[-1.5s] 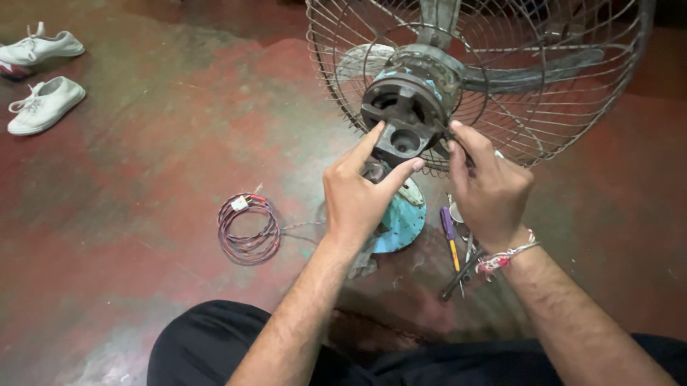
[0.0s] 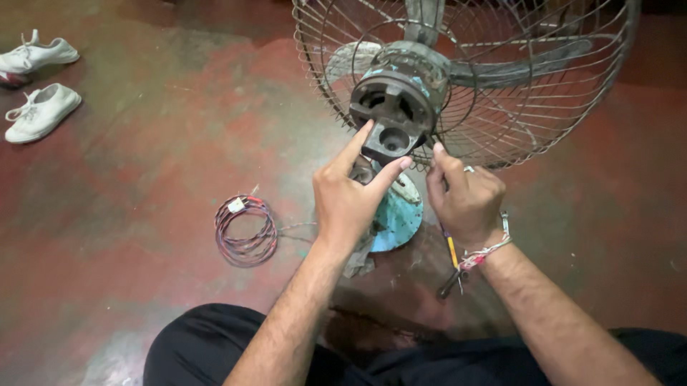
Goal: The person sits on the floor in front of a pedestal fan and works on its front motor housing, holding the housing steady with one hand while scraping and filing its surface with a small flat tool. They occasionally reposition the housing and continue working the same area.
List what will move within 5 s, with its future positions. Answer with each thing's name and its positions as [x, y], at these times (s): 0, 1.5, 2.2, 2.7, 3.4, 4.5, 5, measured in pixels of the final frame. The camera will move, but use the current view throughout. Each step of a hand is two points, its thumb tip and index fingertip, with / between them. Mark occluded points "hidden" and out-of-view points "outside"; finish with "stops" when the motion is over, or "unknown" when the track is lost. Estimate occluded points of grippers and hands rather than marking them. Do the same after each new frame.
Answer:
flat metal scraping blade: [435, 140] [434, 139] [439, 133] [428, 138] [429, 143] [438, 111] [442, 123]
left hand: [407, 162]/[368, 120] [402, 165]/[367, 118] [401, 166]/[366, 119] [392, 165]/[365, 119] [389, 167]/[367, 123] [421, 159]/[375, 121] [422, 166]/[379, 122]
right hand: [434, 159]/[436, 143] [439, 157]/[440, 149] [445, 147]/[448, 136] [426, 155]/[430, 141] [431, 152]/[431, 135] [465, 123]/[449, 109] [455, 141]/[449, 121]

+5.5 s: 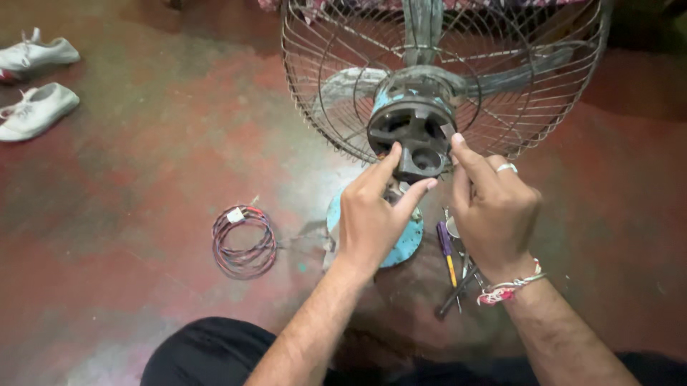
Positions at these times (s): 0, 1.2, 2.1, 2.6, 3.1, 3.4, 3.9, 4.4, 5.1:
left hand: [433, 184]/[395, 141] [444, 175]/[400, 160] [446, 175]/[401, 157] stops

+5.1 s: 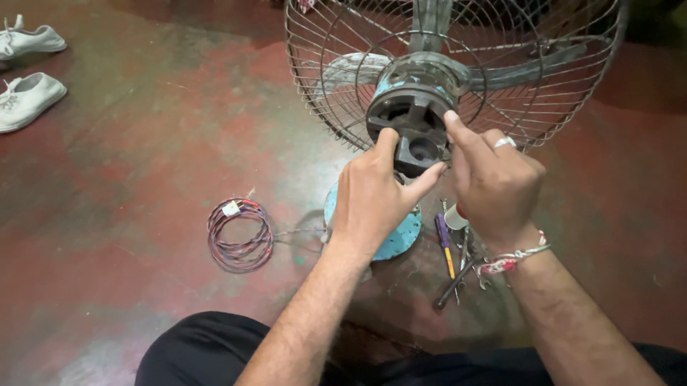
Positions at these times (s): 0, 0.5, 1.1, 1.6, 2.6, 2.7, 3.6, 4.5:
flat metal scraping blade: [442, 114] [450, 120] [441, 112] [442, 114] [450, 106] [448, 125] [451, 127] [438, 119]
right hand: [459, 139]/[450, 115] [457, 140]/[451, 116] [450, 139]/[445, 116] [451, 135]/[451, 113] [457, 123]/[459, 112] [454, 141]/[453, 123] [458, 149]/[454, 130] [449, 132]/[450, 116]

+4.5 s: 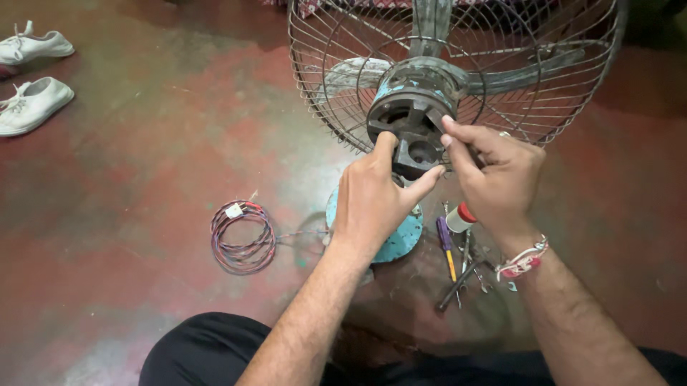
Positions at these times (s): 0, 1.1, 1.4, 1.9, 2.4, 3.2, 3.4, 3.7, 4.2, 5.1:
flat metal scraping blade: [439, 122] [454, 127] [452, 126] [450, 120] [425, 121] [446, 148] [445, 150] [447, 152] [446, 148] [450, 142]
left hand: [439, 172]/[398, 146] [440, 172]/[395, 155] [439, 169]/[396, 153] [438, 171]/[395, 152] [434, 168]/[394, 152] [435, 172]/[389, 152] [434, 173]/[389, 151] [435, 175]/[390, 158] [431, 177]/[389, 156] [432, 175]/[393, 148]
right hand: [451, 136]/[451, 120] [464, 150]/[462, 132] [464, 146]/[459, 132] [475, 141]/[463, 127] [449, 150]/[433, 124] [454, 162]/[450, 172] [448, 164]/[442, 179] [450, 165]/[440, 181] [450, 159]/[448, 166] [465, 152]/[469, 142]

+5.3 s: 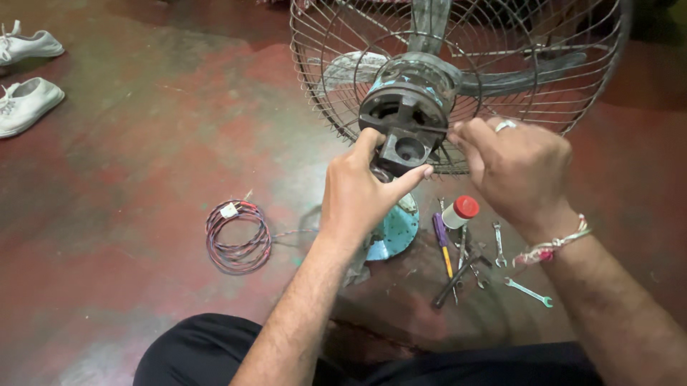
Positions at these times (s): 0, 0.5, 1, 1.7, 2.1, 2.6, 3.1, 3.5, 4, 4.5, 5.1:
right hand: [453, 136]/[475, 145] [460, 143]/[471, 150] [460, 143]/[468, 150] [457, 140]/[467, 145] [453, 140]/[463, 145] [451, 141]/[461, 142] [453, 145]/[461, 145] [458, 138]/[467, 143] [450, 144]/[453, 147] [447, 146]/[444, 151] [457, 148]/[462, 149]

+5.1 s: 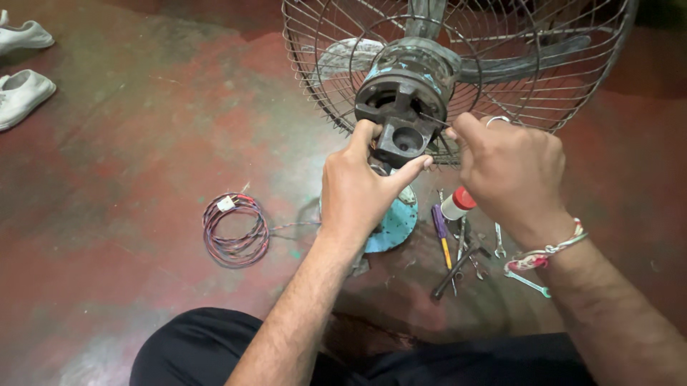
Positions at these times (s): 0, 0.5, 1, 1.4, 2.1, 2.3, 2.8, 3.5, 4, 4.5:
flat metal scraping blade: [435, 120] [431, 123] [432, 118] [430, 125] [441, 107] [442, 102] [436, 100] [434, 102] [433, 101] [423, 96]
grey cloth rag: [360, 265] [360, 265] [360, 265] [360, 265] [368, 192] [382, 163] [329, 236] stops
left hand: [428, 160]/[384, 137] [432, 159]/[388, 135] [388, 195]/[366, 155] [325, 184]/[331, 178] [364, 121]/[372, 129] [379, 119]/[384, 114] [434, 161]/[400, 119] [426, 161]/[400, 124] stops
right hand: [457, 138]/[462, 140] [444, 126]/[468, 129] [444, 115]/[468, 116] [446, 124]/[467, 123] [460, 119]/[471, 100] [459, 111]/[464, 102] [448, 101]/[464, 102] [445, 105]/[462, 103] [444, 103]/[460, 103] [430, 94]/[444, 94]

